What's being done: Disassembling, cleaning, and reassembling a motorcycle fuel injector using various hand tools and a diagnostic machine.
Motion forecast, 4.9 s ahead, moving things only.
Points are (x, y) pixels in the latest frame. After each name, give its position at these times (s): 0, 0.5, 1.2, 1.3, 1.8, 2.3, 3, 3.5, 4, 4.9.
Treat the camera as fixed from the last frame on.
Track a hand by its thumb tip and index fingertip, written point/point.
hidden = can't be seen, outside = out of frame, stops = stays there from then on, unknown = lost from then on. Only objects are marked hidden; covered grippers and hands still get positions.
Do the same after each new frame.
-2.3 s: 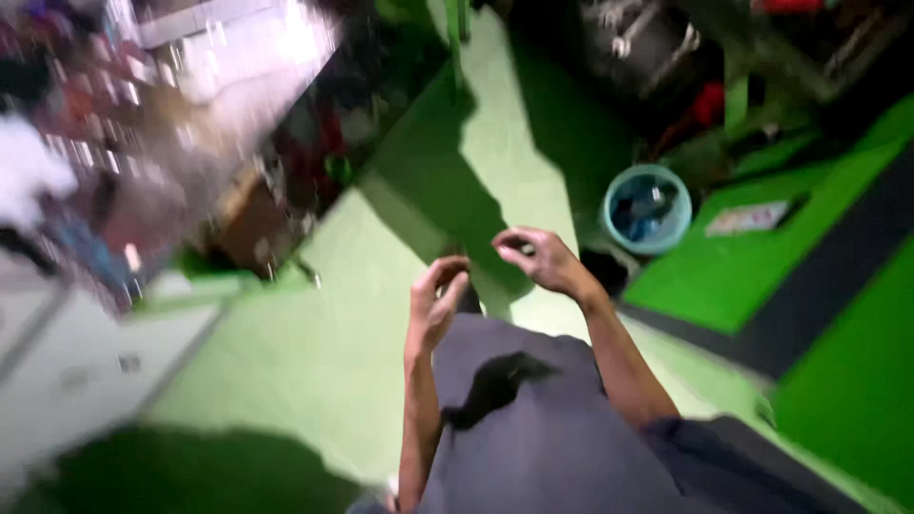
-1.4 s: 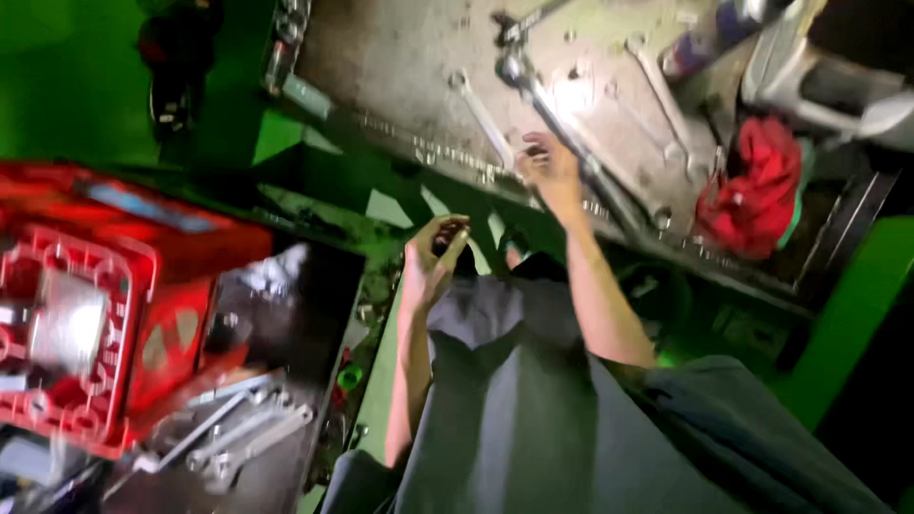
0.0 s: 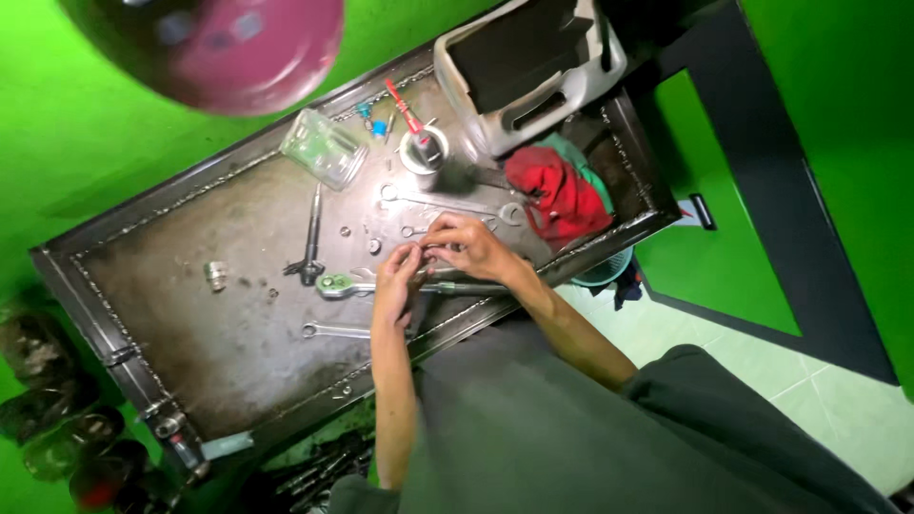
aerosol spray can with red straw: (430, 158) (430, 158) (449, 173) (460, 202) (459, 249) (468, 248) (467, 249) (465, 241) (459, 249) (437, 140)
small injector nozzle piece: (424, 251) (421, 233) (369, 211) (371, 209) (370, 219) (376, 223) (386, 229) (361, 230) (370, 231) (349, 272)
left hand: (417, 249)/(422, 243) (418, 237)/(410, 228) (360, 215)/(367, 215) (363, 213)/(371, 212) (368, 220)/(379, 211) (377, 226)/(381, 216) (385, 231)/(386, 222) (367, 230)/(353, 228) (373, 232)/(365, 227) (359, 271)/(345, 268)
right hand: (428, 250)/(419, 243) (427, 234)/(426, 219) (414, 180)/(434, 136) (438, 210)/(433, 170) (443, 275)/(426, 236) (455, 278)/(431, 236) (456, 271)/(430, 237) (448, 276)/(429, 233) (439, 280)/(423, 238) (401, 164)/(409, 125)

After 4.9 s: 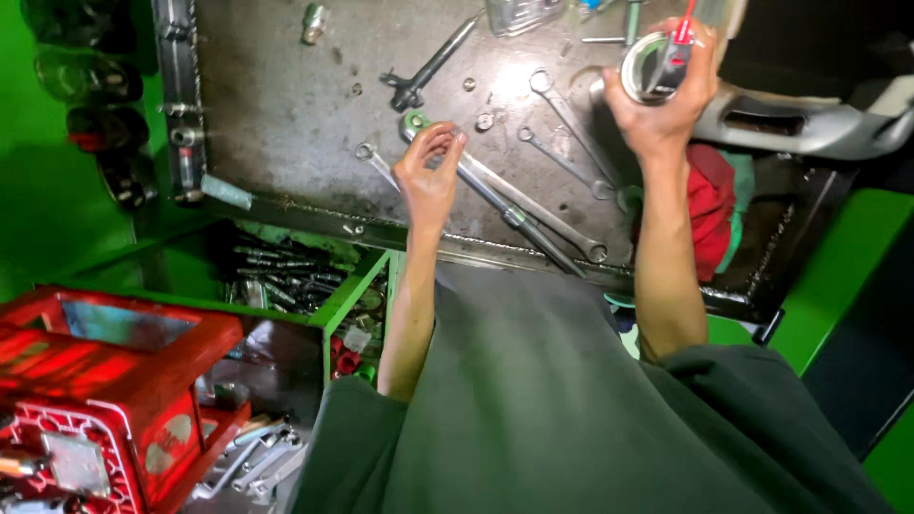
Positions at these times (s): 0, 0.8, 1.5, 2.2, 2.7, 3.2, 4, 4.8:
flat metal file: hidden hidden hidden hidden (644, 131) (621, 155) (564, 187) (566, 183)
small injector nozzle piece: (454, 133) (362, 123) (381, 126) hidden hidden hidden hidden hidden
metal injector cap nut: (503, 117) (482, 98) (538, 152) (675, 202) (715, 203) (725, 197) (596, 177) (594, 169)
red rag: (710, 207) (710, 207) (710, 207) (710, 207) (730, 196) (724, 206) stops
left hand: (464, 140)/(453, 126) (368, 127)/(362, 114) (387, 136)/(382, 121) (668, 177)/(651, 182) (696, 179)/(672, 168) (638, 173)/(616, 160) (549, 216)/(554, 193) (550, 212)/(551, 195)
right hand: (609, 66)/(666, 29) (483, 96)/(481, 86) (522, 150)/(539, 149) (676, 207)/(693, 197) (721, 203)/(730, 197) (732, 193)/(742, 189) (592, 178)/(599, 173) (593, 171)/(594, 170)

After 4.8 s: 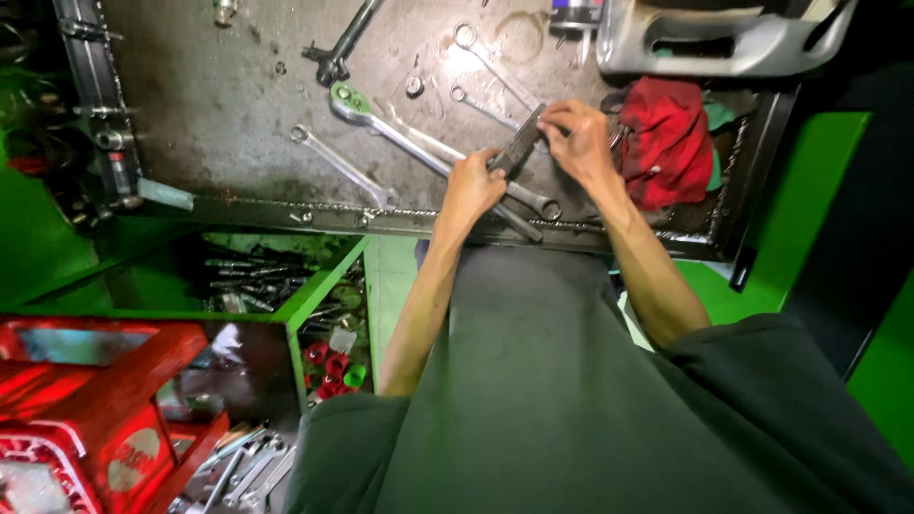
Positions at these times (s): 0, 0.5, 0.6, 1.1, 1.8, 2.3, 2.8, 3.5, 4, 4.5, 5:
flat metal file: (518, 144) (528, 131) (529, 129) (526, 129) (523, 131) (524, 131) (523, 132) (521, 137) (516, 143) (527, 129) (524, 129)
metal injector cap nut: (543, 124) (549, 116) (537, 126) (537, 125) (527, 133) (537, 120) (522, 140) (535, 121) (524, 138) (552, 115) (647, 87)
left hand: (501, 173)/(501, 156) (516, 162)/(512, 146) (516, 159)/(513, 142) (512, 158)/(507, 147) (513, 157)/(511, 146) (513, 158)/(510, 148) (513, 159)/(509, 145) (514, 158)/(511, 148) (512, 161)/(512, 149) (515, 153)/(513, 143) (512, 160)/(504, 151)
right hand: (540, 125)/(541, 123) (545, 117)/(548, 117) (535, 125)/(535, 125) (533, 128)/(535, 128) (530, 132)/(529, 135) (534, 125)/(532, 125) (523, 144)/(522, 140) (538, 125)/(536, 124) (519, 139)/(524, 140) (553, 115)/(553, 106) (654, 84)/(654, 73)

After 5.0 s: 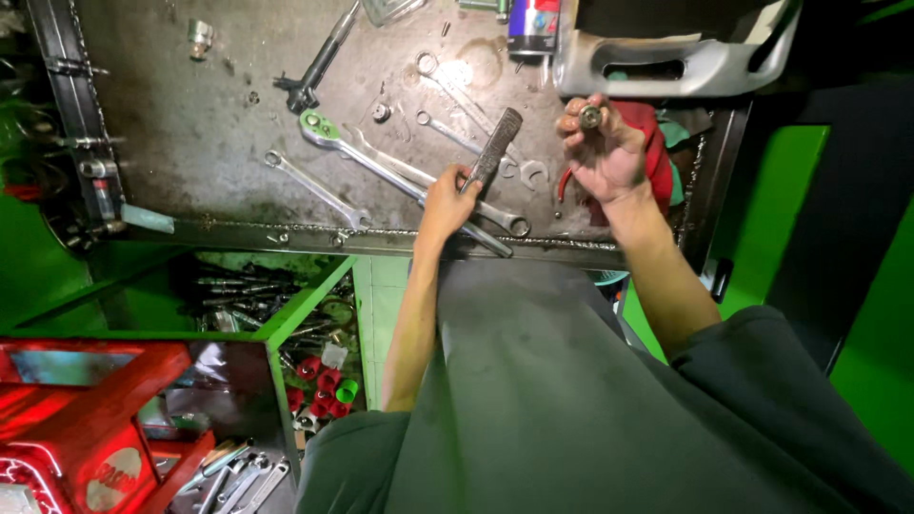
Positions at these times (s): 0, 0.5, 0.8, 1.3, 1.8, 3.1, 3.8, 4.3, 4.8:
flat metal file: (491, 153) (490, 156) (483, 163) (471, 170) (471, 170) (471, 170) (471, 170) hidden hidden
metal injector cap nut: (590, 117) (628, 3) outside (377, 177) (249, 174) hidden hidden hidden hidden
left hand: (478, 184)/(471, 174) (463, 189)/(461, 173) (446, 193)/(449, 182) (366, 186)/(359, 176) (211, 167)/(219, 168) (299, 204)/(288, 197) (540, 406)/(545, 397) outside outside
right hand: (597, 114)/(595, 104) (638, 8)/outside outside (393, 168)/(383, 149) (265, 162)/(271, 148) (308, 228)/(297, 172) (548, 451)/(554, 440) outside outside

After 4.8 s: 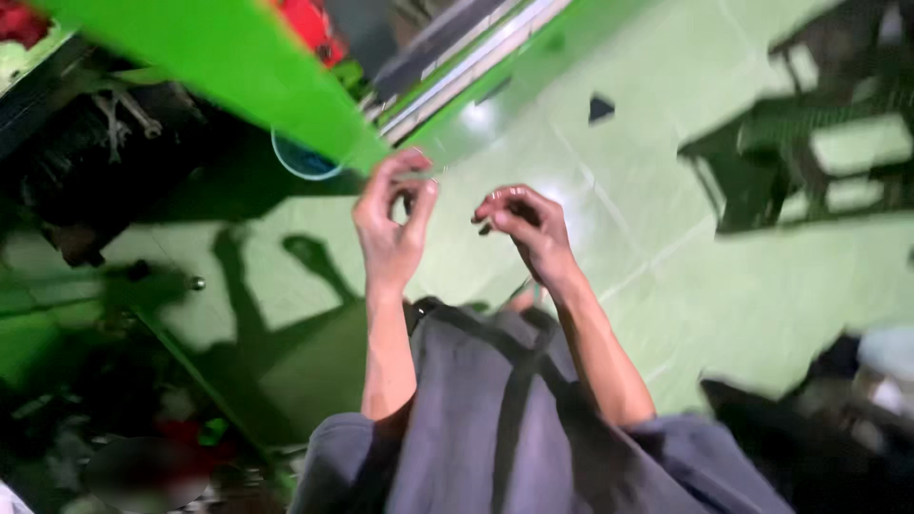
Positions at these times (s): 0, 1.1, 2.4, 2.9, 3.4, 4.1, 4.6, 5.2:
left hand: (435, 180)/(422, 155) outside outside outside outside outside outside outside
right hand: (491, 216)/(488, 198) (539, 40)/(500, 21) outside unknown

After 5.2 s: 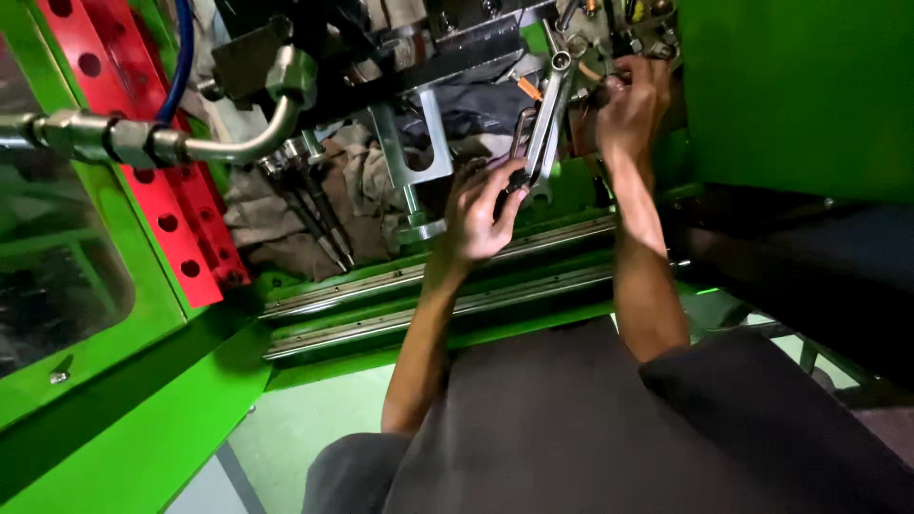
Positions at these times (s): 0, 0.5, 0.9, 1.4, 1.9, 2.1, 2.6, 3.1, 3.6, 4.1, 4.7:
red-wired adapter cable with black plugs: hidden (610, 137) (594, 142) (577, 116) (659, 94) (665, 84) (589, 103) (590, 105) (609, 102) (663, 121) (708, 112)
black test cable connector: (516, 180) (532, 179) (547, 178) (535, 170) (545, 169) (550, 172) (555, 165) (554, 164) (552, 167) (547, 168) (538, 167)
left hand: (522, 186)/(526, 164) (583, 191)/(563, 134) (578, 180)/(576, 164) (562, 167)/(567, 157) (539, 185)/(558, 143) (538, 186)/(551, 154) (543, 179)/(545, 164) (536, 172)/(541, 180) (550, 182)/(543, 162) (547, 183)/(539, 164) (542, 183)/(530, 165)
right hand: (620, 81)/(616, 65) (664, 77)/(677, 65) (659, 76)/(641, 68) (531, 210)/(543, 205) (594, 135)/(602, 121) (606, 134)/(613, 118) (554, 175)/(553, 154) (547, 163)/(550, 148) (604, 146)/(565, 138) (595, 145)/(593, 140) (629, 126)/(676, 108)

